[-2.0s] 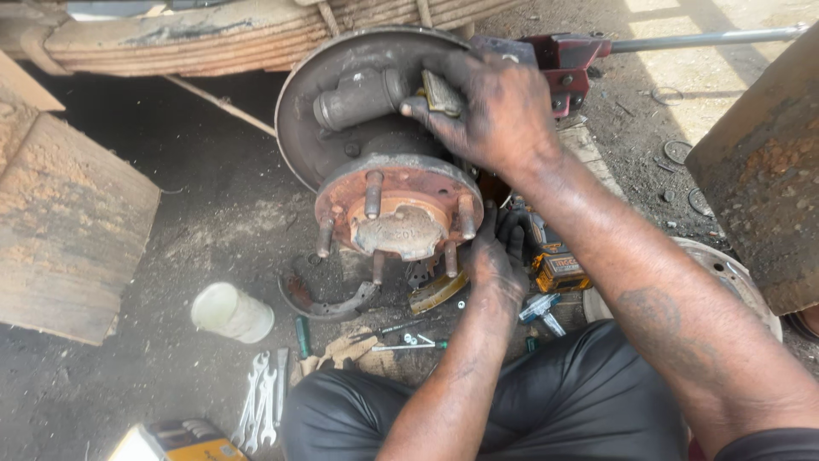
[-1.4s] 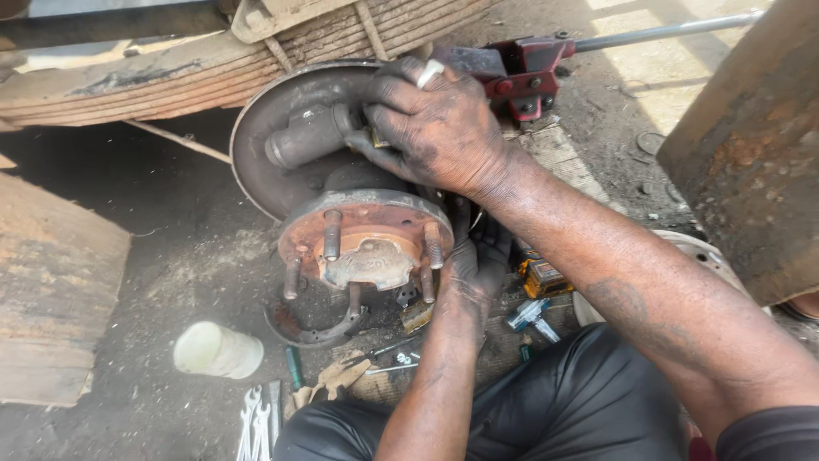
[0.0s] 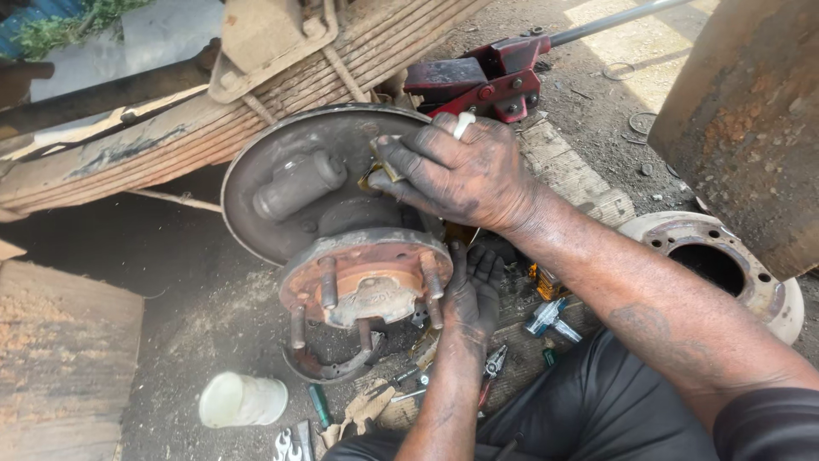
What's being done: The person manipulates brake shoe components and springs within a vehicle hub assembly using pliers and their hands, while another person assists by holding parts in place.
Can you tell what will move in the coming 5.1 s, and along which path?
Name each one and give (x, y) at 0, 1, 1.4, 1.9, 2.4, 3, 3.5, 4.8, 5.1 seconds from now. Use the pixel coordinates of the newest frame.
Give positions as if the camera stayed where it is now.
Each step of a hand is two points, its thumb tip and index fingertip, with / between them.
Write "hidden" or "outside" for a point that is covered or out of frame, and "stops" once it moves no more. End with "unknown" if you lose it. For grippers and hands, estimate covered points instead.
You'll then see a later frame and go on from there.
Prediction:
left hand: (457, 247)/(472, 249) (458, 242)/(476, 233) (460, 239)/(480, 229) (463, 242)/(477, 235) (464, 241)/(476, 237) (459, 241)/(481, 238) (455, 236)/(472, 233) (455, 246)/(472, 236) (461, 238)/(478, 232)
right hand: (379, 182)/(381, 146) (461, 217)/(483, 195) (459, 217)/(482, 192) (469, 223)/(480, 207) (483, 241)/(490, 226) (503, 257)/(478, 240) (502, 279)/(498, 277) (482, 299)/(472, 286) (485, 287)/(481, 276)

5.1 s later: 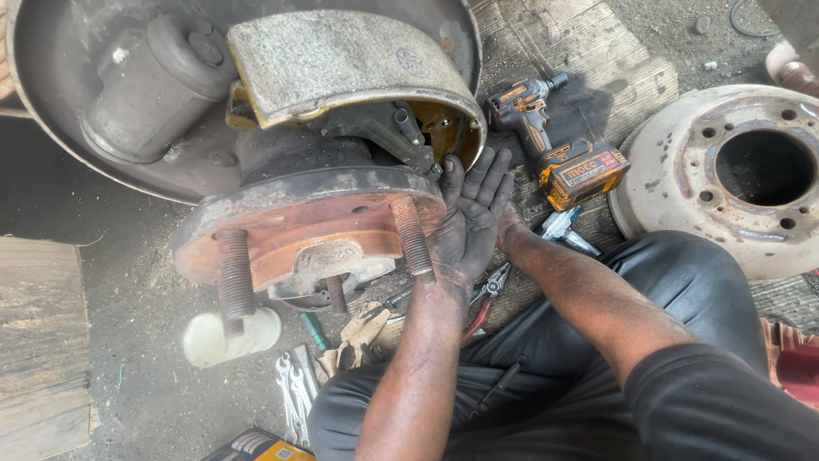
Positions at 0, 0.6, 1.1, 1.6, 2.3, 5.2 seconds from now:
curved brake shoe with grey lining and lever: (358, 74) (381, 86) (349, 100) (477, 135) (507, 120) hidden
brake return spring: (499, 385) (499, 385) (499, 385) (499, 385) (499, 385) (488, 398)
left hand: (447, 172)/(470, 161) (445, 187)/(471, 168) (449, 192)/(466, 172) (450, 205)/(456, 191) (448, 325)/(444, 313) (514, 372)/(507, 359)
right hand: (484, 208)/(479, 194) (512, 172)/(516, 160) (357, 146)/(325, 19) (488, 150)/(510, 64) (486, 147)/(519, 67) unknown

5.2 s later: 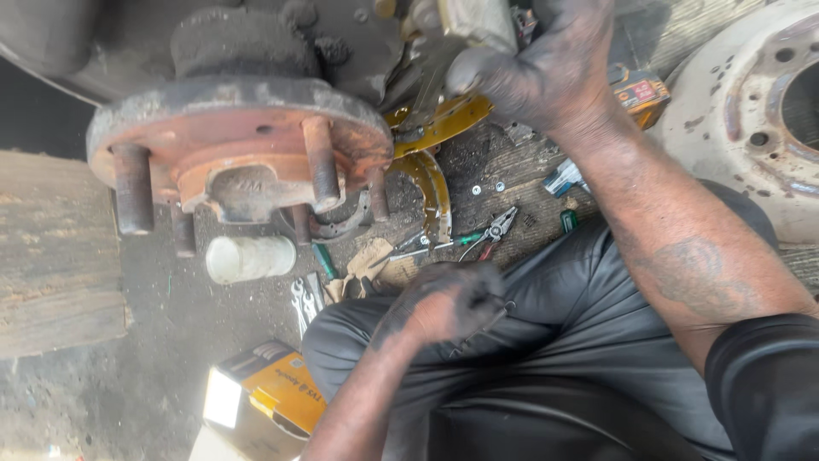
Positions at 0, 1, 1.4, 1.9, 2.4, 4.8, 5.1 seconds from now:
curved brake shoe with grey lining and lever: hidden (468, 16) (460, 21) (470, 5) (477, 4) (487, 38) (475, 17)
brake return spring: (471, 333) (492, 319) (492, 319) (492, 319) (492, 319) (487, 317) (349, 288)
red-handled pliers: (490, 238) (490, 238) (495, 232) (491, 257) (483, 266) stops
left hand: (496, 310)/(491, 298) (469, 244)/(468, 238) (488, 255)/(481, 238) (483, 254)/(487, 251) (467, 243)/(464, 234) (508, 323)/(504, 303) (374, 297)/(366, 271)

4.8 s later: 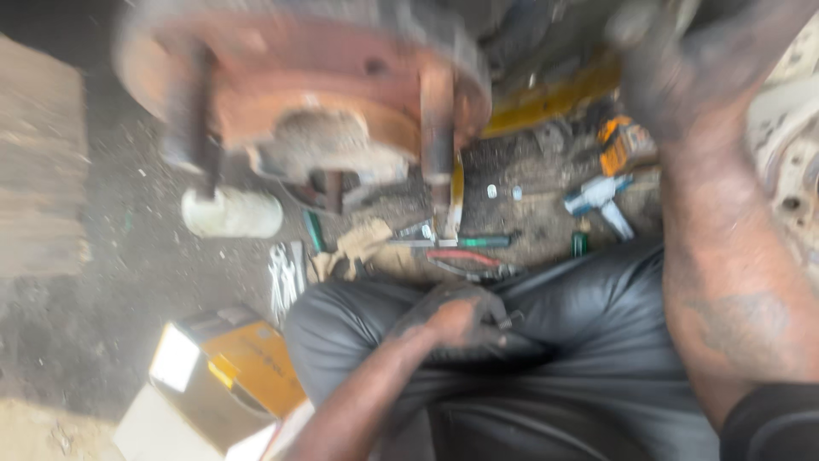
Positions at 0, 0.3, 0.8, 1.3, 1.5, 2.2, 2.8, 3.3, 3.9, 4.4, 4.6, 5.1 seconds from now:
curved brake shoe with grey lining and lever: (601, 51) (610, 24) (628, 29) (619, 50) (624, 50) (619, 55) (627, 60) (613, 54) (596, 31) outside outside outside
brake return spring: (486, 336) (433, 300) outside outside outside hidden hidden outside (444, 13) outside outside outside
left hand: (507, 346)/(503, 324) (443, 312)/(442, 281) outside outside outside outside outside outside (398, 4)/outside (226, 14)/outside (177, 7)/outside (142, 37)/(151, 14)
right hand: (617, 48)/outside (578, 70)/outside (595, 67)/outside (580, 112)/outside (583, 113)/outside (578, 120)/outside (587, 119)/outside (567, 120)/outside (552, 74)/outside outside outside outside

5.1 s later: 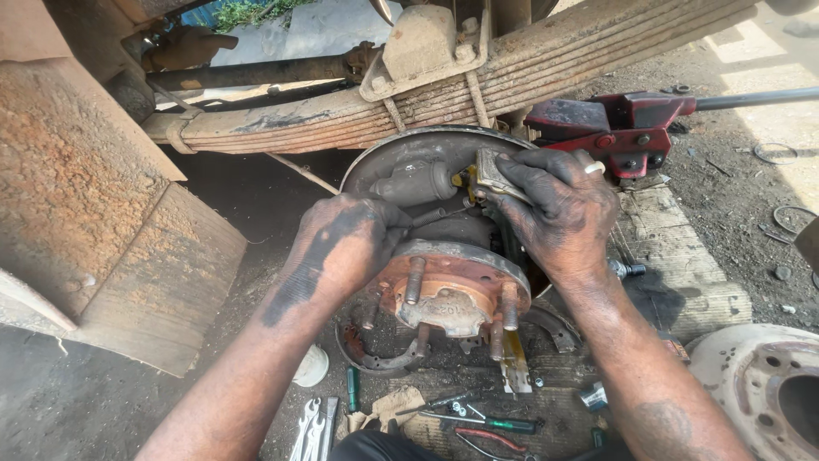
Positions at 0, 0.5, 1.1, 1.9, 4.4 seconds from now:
curved brake shoe with grey lining and lever: (502, 183) (484, 184) (481, 196) (516, 182) (505, 224)
brake return spring: (433, 216) (404, 225) hidden hidden hidden
left hand: (401, 231)/(403, 223) (351, 255)/(350, 249) (453, 216)/(474, 169) (504, 241)/(501, 152) (515, 193)/(537, 170)
right hand: (495, 203)/(505, 168) (483, 208)/(489, 174) (462, 198)/(494, 182) (535, 165)/(548, 151) (512, 320)/(528, 284)

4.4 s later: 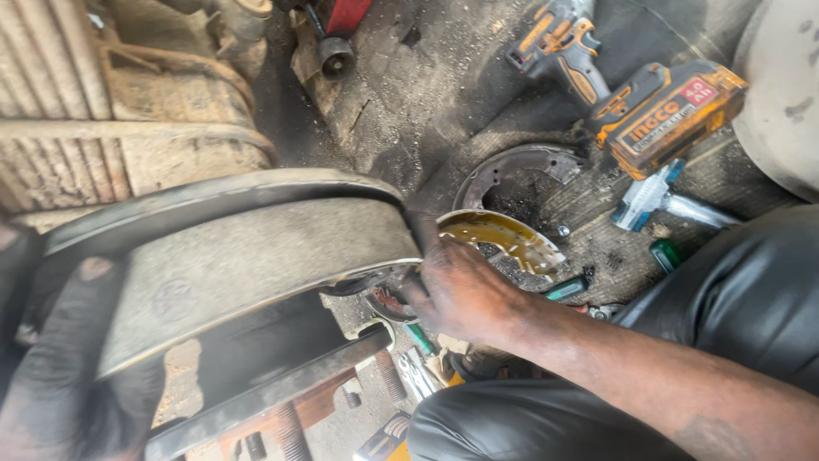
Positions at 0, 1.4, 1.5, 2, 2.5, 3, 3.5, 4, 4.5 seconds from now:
curved brake shoe with grey lining and lever: (256, 262) (304, 209) (305, 208) (256, 306) (254, 323) (266, 347) (298, 353) (158, 325) (64, 274)
left hand: (166, 287)/(116, 257) (209, 328)/(166, 238) (235, 328)/(162, 219) (262, 329)/(212, 258) (259, 355)/(208, 281) (210, 324)/(191, 271) (256, 317)/(243, 290) (174, 344)/(153, 329) (140, 301)/(174, 312)
right hand: (418, 282)/(410, 213) (395, 256)/(404, 236) (397, 254)/(405, 237) (443, 261)/(432, 219) (349, 135)/(334, 125) (342, 138)/(321, 124) (334, 123)/(311, 111) (330, 143)/(308, 128) (331, 155)/(308, 136)

